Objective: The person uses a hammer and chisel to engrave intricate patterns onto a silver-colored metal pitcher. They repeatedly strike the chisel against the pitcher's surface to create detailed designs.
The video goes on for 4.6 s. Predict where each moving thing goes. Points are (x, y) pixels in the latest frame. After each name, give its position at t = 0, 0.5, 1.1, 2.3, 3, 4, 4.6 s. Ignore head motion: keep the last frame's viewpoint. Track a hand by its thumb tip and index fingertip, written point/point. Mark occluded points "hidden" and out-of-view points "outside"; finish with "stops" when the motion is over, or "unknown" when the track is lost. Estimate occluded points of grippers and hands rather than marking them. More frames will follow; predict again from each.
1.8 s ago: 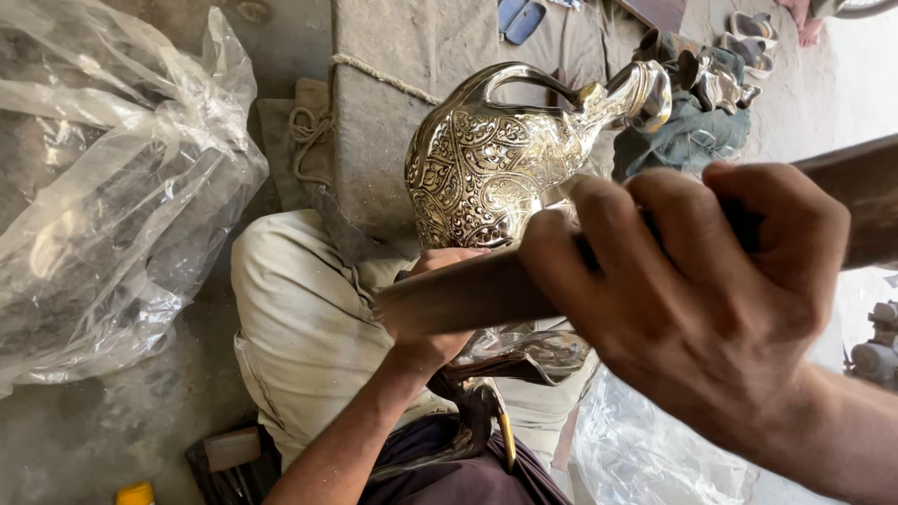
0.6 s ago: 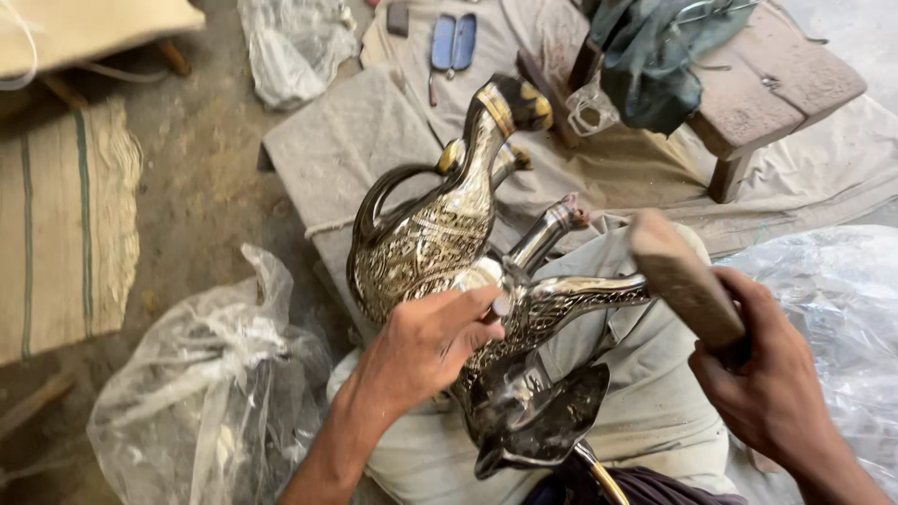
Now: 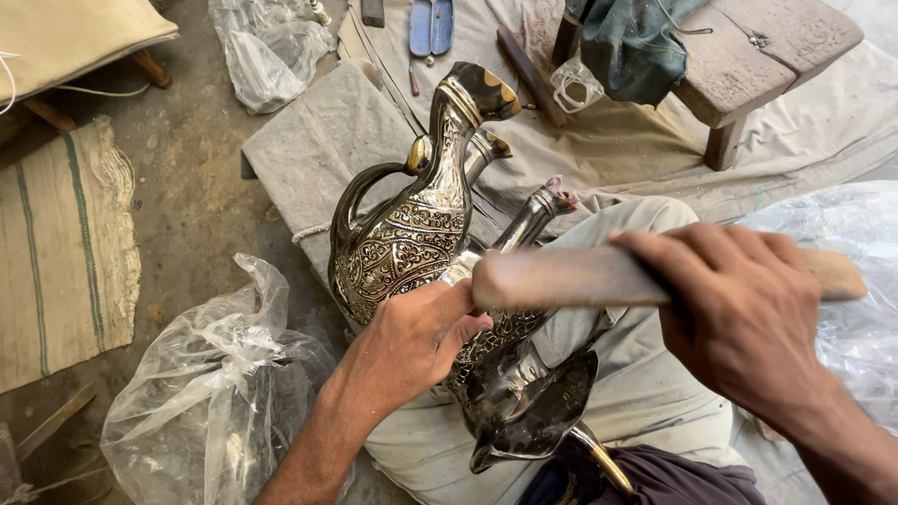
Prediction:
flat wooden mallet stick: (659, 278) (646, 280) (650, 291) (725, 284) (616, 278) (551, 254) (554, 279)
small metal chisel: (493, 306) (492, 296) hidden (516, 306) (423, 357) (427, 347) (431, 347)
left hand: (488, 321)/(489, 286) (487, 324)/(490, 284) (482, 324)/(492, 284) (479, 322)/(501, 302) (441, 355)/(423, 339) (441, 349)/(425, 332) (441, 354)/(428, 330)
right hand: (665, 292)/(644, 243) (656, 295)/(639, 243) (663, 316)/(645, 261) (647, 325)/(679, 262) (639, 277)/(621, 241) (542, 284)/(543, 244) (564, 278)/(545, 241)

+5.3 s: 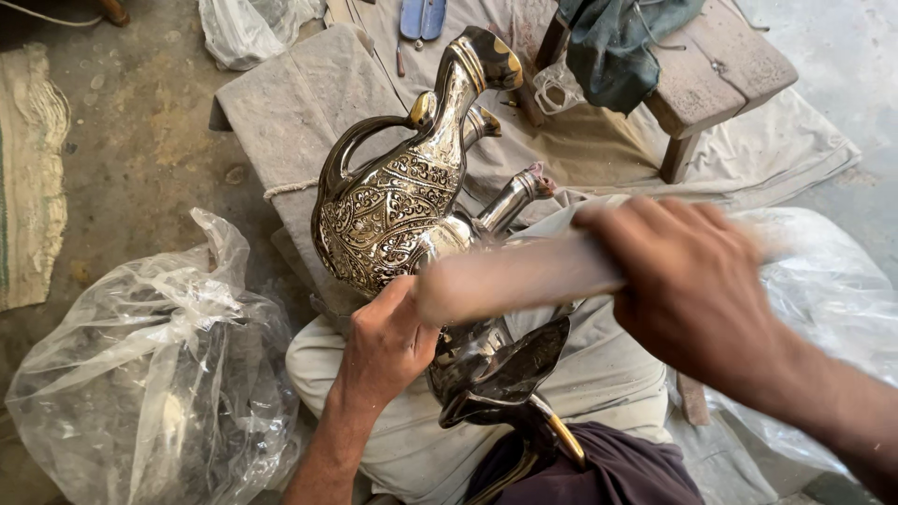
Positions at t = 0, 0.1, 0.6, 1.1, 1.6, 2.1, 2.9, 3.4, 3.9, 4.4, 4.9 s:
flat wooden mallet stick: (589, 264) (595, 265) (628, 271) (594, 253) (548, 271) (523, 269) (514, 303) (494, 332) (477, 332) (461, 325) (567, 236)
small metal chisel: hidden hidden hidden (383, 296) hidden hidden hidden (417, 331) (415, 329) hidden hidden
left hand: (450, 305)/(442, 286) (447, 305)/(441, 286) (437, 304)/(439, 270) (414, 294)/(393, 286) (440, 319)/(420, 292) (431, 300)/(423, 292) (440, 289)/(455, 288) (440, 296)/(480, 301) (442, 293)/(470, 285) (455, 305)/(441, 278) (458, 303)/(436, 280)
right hand: (616, 246)/(587, 216) (622, 263)/(593, 219) (622, 253)/(591, 223) (620, 285)/(625, 231) (510, 265)/(499, 227) (517, 266)/(507, 232) (562, 272)/(527, 221) (498, 339)/(453, 288) (487, 335)/(448, 282) (481, 292)/(454, 255) (478, 270)/(483, 246)

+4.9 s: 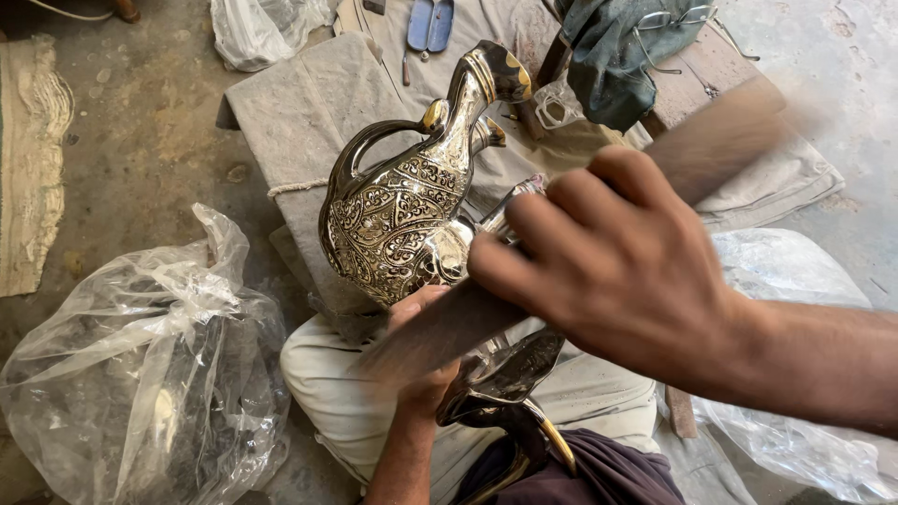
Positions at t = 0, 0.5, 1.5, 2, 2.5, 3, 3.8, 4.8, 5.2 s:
flat wooden mallet stick: (582, 238) (506, 315) (692, 278) (637, 259) (590, 233) (579, 236) (600, 205) (602, 211) (642, 199)
small metal chisel: hidden hidden (500, 277) (401, 285) (430, 285) (434, 279) (442, 269) stops
left hand: (458, 305)/(437, 281) (457, 305)/(431, 284) (474, 297)/(493, 261) (431, 295)/(407, 263) (449, 292)/(430, 267) (447, 296)/(436, 272) (452, 290)/(435, 259) (456, 290)/(446, 250) (460, 291)/(414, 250)
right hand: (494, 267)/(504, 243) (494, 277)/(496, 262) (657, 293)/(692, 265) (626, 318)/(650, 274) (625, 268)/(618, 198) (630, 242)/(579, 173) (609, 239)/(589, 166) (617, 222)/(601, 171) (599, 243)/(606, 168)

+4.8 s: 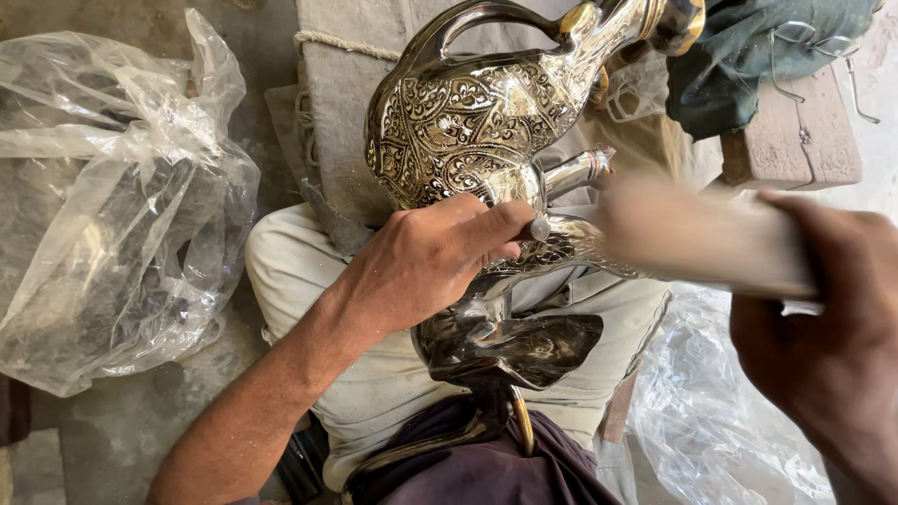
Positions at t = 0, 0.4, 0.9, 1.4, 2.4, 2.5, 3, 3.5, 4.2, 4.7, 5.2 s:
flat wooden mallet stick: (737, 245) (811, 256) (822, 227) (794, 234) (743, 299) (727, 321) (688, 325) (878, 262) (702, 361) (679, 361) (683, 298)
small metal chisel: (530, 230) (538, 228) (545, 236) (554, 226) (385, 213) (343, 230) (396, 232) (556, 201) (440, 204) (395, 162) (509, 181)
left hand: (517, 256)/(538, 207) (517, 257)/(535, 196) (513, 245)/(549, 213) (509, 230)/(550, 205) (416, 234)/(404, 210) (378, 242)/(366, 222) (430, 250)/(411, 213) (538, 229)/(561, 184) (461, 237)/(454, 195) (434, 195)/(414, 160) (515, 233)/(520, 162)
right hand: (740, 263)/(774, 202) (719, 278)/(784, 202) (710, 263)/(767, 213) (693, 277)/(766, 214) (676, 326)/(713, 302) (671, 332)/(703, 316) (655, 318)/(668, 317) (735, 301)/(814, 259) (658, 372)/(676, 367) (638, 368)/(652, 364) (645, 338)/(680, 283)

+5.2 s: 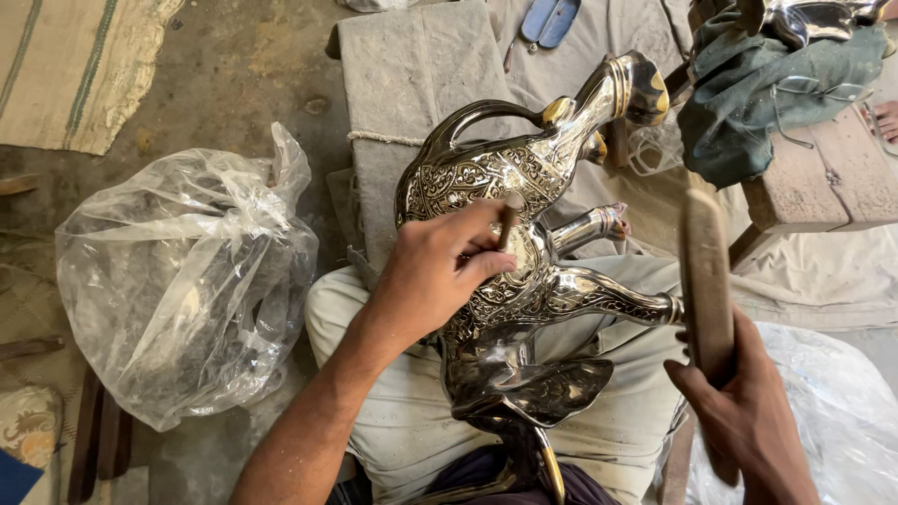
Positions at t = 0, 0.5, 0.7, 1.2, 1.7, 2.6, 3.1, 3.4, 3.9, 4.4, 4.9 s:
flat wooden mallet stick: (710, 323) (687, 304) (751, 228) (705, 288) (748, 268) (690, 298) (691, 297) (676, 282) (680, 171) (675, 187) (677, 206)
small metal chisel: (508, 222) (555, 231) (548, 231) (550, 241) (560, 245) (571, 251) (562, 236) (506, 234) (508, 232) (513, 236) (515, 243)
left hand: (518, 264)/(516, 206) (541, 266)/(556, 219) (536, 267)/(548, 218) (537, 270)/(550, 229) (540, 274)/(557, 232) (537, 266)/(572, 233) (530, 246)/(559, 226) (516, 262)/(512, 215) (520, 266)/(514, 216) (523, 267)/(523, 215) (525, 275)/(525, 234)
right hand: (674, 364)/(707, 309) (703, 329)/(687, 260) (702, 304)/(745, 255) (735, 327)/(733, 259) (726, 327)/(782, 263) (711, 367)/(744, 297) (723, 366)/(733, 287) (681, 285)/(665, 246) (719, 228)/(713, 150) (724, 227)/(704, 155) (723, 233)/(702, 182)

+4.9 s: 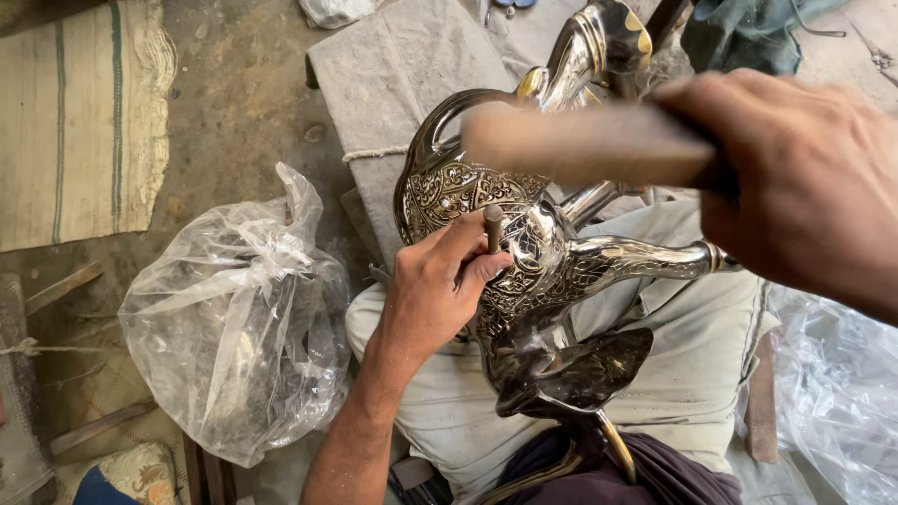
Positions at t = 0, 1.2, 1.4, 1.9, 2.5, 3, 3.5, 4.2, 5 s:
flat wooden mallet stick: (652, 144) (683, 193) (678, 171) (661, 149) (654, 116) (635, 150) (629, 112) (691, 175) (675, 172)
small metal chisel: (494, 230) (497, 237) (509, 217) (471, 230) (468, 227) (471, 233) (477, 233) (486, 248) (485, 233)
left hand: (513, 259)/(501, 218) (507, 258)/(503, 216) (512, 255)/(514, 202) (492, 262)/(471, 212) (492, 256)/(470, 206) (497, 255)/(472, 235) (499, 260)/(477, 233) (503, 271)/(489, 238) (504, 264)/(491, 212)
right hand: (712, 159)/(671, 111) (704, 187)/(673, 148) (708, 182)/(676, 142) (706, 166)/(678, 113) (698, 122)/(676, 76) (680, 154)/(647, 103) (668, 168)/(658, 94) (694, 178)/(699, 159) (712, 191)/(688, 145)

